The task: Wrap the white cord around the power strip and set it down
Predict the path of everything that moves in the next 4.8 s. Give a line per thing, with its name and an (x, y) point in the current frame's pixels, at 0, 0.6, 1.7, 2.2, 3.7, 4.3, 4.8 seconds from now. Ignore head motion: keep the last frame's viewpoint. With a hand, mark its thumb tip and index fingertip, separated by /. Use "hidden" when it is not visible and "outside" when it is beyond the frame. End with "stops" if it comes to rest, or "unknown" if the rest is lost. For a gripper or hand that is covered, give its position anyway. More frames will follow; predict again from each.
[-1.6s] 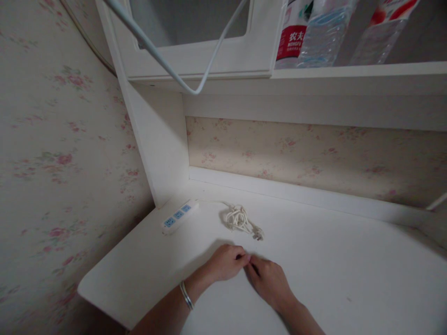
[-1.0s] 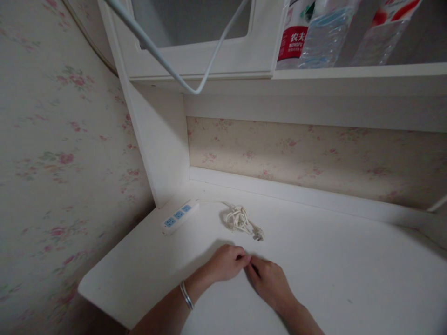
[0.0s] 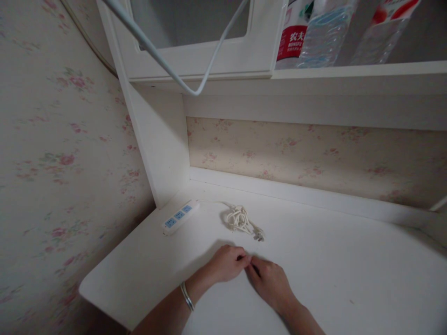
left hand: (249, 257)/(247, 265) (249, 257)/(246, 266) (248, 259)/(247, 264) (249, 259)/(247, 265) (249, 258)/(246, 267) (230, 222)/(230, 219) (242, 247)/(246, 243)

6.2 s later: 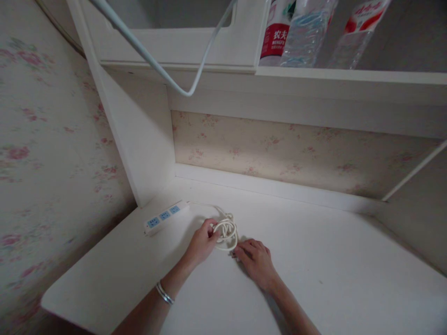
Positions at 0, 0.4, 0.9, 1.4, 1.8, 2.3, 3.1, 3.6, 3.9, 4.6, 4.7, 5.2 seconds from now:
white power cord with plug: (226, 233) (225, 229) (224, 232) (221, 232) (227, 235) (226, 233) (229, 235) (232, 236) (234, 239) (233, 239) (233, 240) (233, 243)
left hand: (220, 231)/(218, 226) (215, 231)/(216, 223) (217, 224)/(216, 216) (223, 234)/(218, 214) (229, 244)/(226, 222) (225, 241)/(221, 218) (230, 245)/(228, 224) (229, 238)/(229, 224) (232, 244)/(233, 227) (233, 244)/(238, 238) (233, 243)/(237, 238) (239, 255)/(241, 240)
right hand: (238, 248)/(234, 251) (254, 240)/(252, 235) (249, 246)/(251, 238) (239, 251)/(238, 242) (241, 243)/(240, 235) (239, 254)/(240, 229) (244, 240)/(244, 243) (245, 239)/(243, 236) (244, 240)/(246, 227) (257, 237)/(254, 229) (255, 239)/(253, 230) (239, 246)/(234, 236)

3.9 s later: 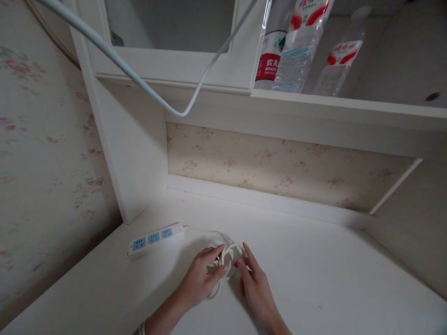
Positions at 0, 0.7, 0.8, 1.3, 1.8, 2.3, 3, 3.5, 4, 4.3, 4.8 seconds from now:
white power cord with plug: (228, 259) (228, 260) (227, 260) (227, 265) (228, 270) (226, 271) (233, 262) (225, 254) (225, 256) (226, 262) (225, 259)
left hand: (227, 266)/(228, 246) (228, 266)/(233, 259) (228, 266)/(232, 259) (234, 279)/(236, 261) (230, 266)/(236, 273) (225, 260)/(231, 261) (225, 263)/(227, 261) (216, 254)/(216, 250) (228, 269)/(227, 253) (220, 263)/(221, 256) (217, 257)/(218, 249)
right hand: (240, 260)/(241, 245) (253, 257)/(250, 248) (251, 260)/(248, 248) (234, 268)/(229, 256) (226, 276)/(231, 248) (238, 268)/(235, 250) (258, 251)/(254, 251) (244, 264)/(246, 242) (235, 268)/(230, 267) (256, 255)/(251, 256) (253, 255)/(250, 257)

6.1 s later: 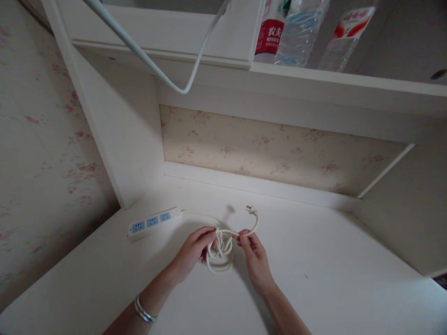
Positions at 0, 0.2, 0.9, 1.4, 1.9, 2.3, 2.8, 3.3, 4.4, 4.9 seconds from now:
white power cord with plug: (221, 247) (223, 248) (224, 256) (225, 254) (223, 253) (225, 259) (224, 257) (224, 254) (227, 236) (234, 234)
left hand: (217, 233)/(220, 239) (219, 237)/(223, 238) (229, 250)/(230, 252) (225, 245)/(222, 251) (219, 242)/(223, 242) (224, 257)/(229, 255) (226, 250)/(228, 253) (218, 242)/(224, 244) (207, 222)/(203, 234) (209, 227)/(208, 230)
right hand: (243, 236)/(240, 237) (243, 236)/(240, 236) (238, 240)/(234, 248) (263, 227)/(257, 225) (251, 231)/(250, 229) (249, 232)/(247, 230) (232, 245)/(229, 239) (228, 252)/(233, 240) (245, 235)/(241, 240) (260, 230)/(255, 238)

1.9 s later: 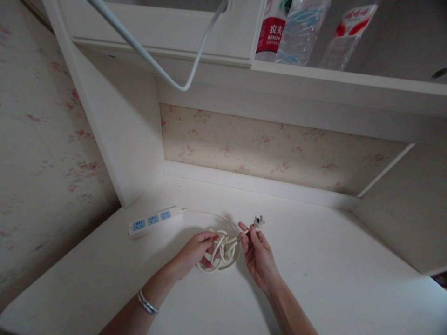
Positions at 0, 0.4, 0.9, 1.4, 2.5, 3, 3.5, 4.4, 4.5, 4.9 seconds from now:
white power cord with plug: (223, 250) (225, 257) (224, 255) (224, 251) (227, 234) (234, 232) (237, 230) (238, 231) (238, 231) (240, 228)
left hand: (219, 240)/(223, 240) (224, 254)/(229, 252) (226, 248)/(228, 250) (218, 239)/(225, 242) (208, 220)/(204, 232) (209, 225)/(208, 228) (208, 229)/(206, 217) (218, 241)/(212, 252) (222, 245)/(216, 256) (235, 268)/(233, 277)
right hand: (251, 229)/(251, 227) (249, 230)/(247, 228) (232, 242)/(229, 237) (228, 250)/(233, 237) (245, 233)/(241, 238) (260, 228)/(255, 236) (263, 228)/(261, 232) (262, 228)/(261, 232) (262, 227)/(260, 232) (260, 226)/(258, 227)

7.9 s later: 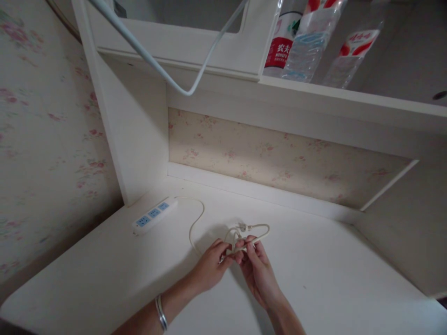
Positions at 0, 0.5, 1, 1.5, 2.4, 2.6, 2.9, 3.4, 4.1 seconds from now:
white power cord with plug: (235, 244) (232, 249) (226, 244) (223, 244) (223, 242) (223, 242) (223, 242) (223, 242) (226, 247)
left hand: (234, 256)/(237, 258) (225, 245)/(227, 247) (218, 238)/(218, 239) (213, 241)/(219, 241) (216, 241)/(222, 238) (216, 241)/(222, 239) (216, 241)/(221, 241) (217, 240)/(217, 247) (223, 244)/(223, 247)
right hand: (249, 244)/(247, 243) (268, 237)/(263, 231) (274, 236)/(271, 234) (267, 237)/(261, 236) (263, 238)/(257, 238) (264, 238)/(257, 237) (263, 238)/(256, 238) (260, 239)/(253, 238) (245, 243)/(241, 236)

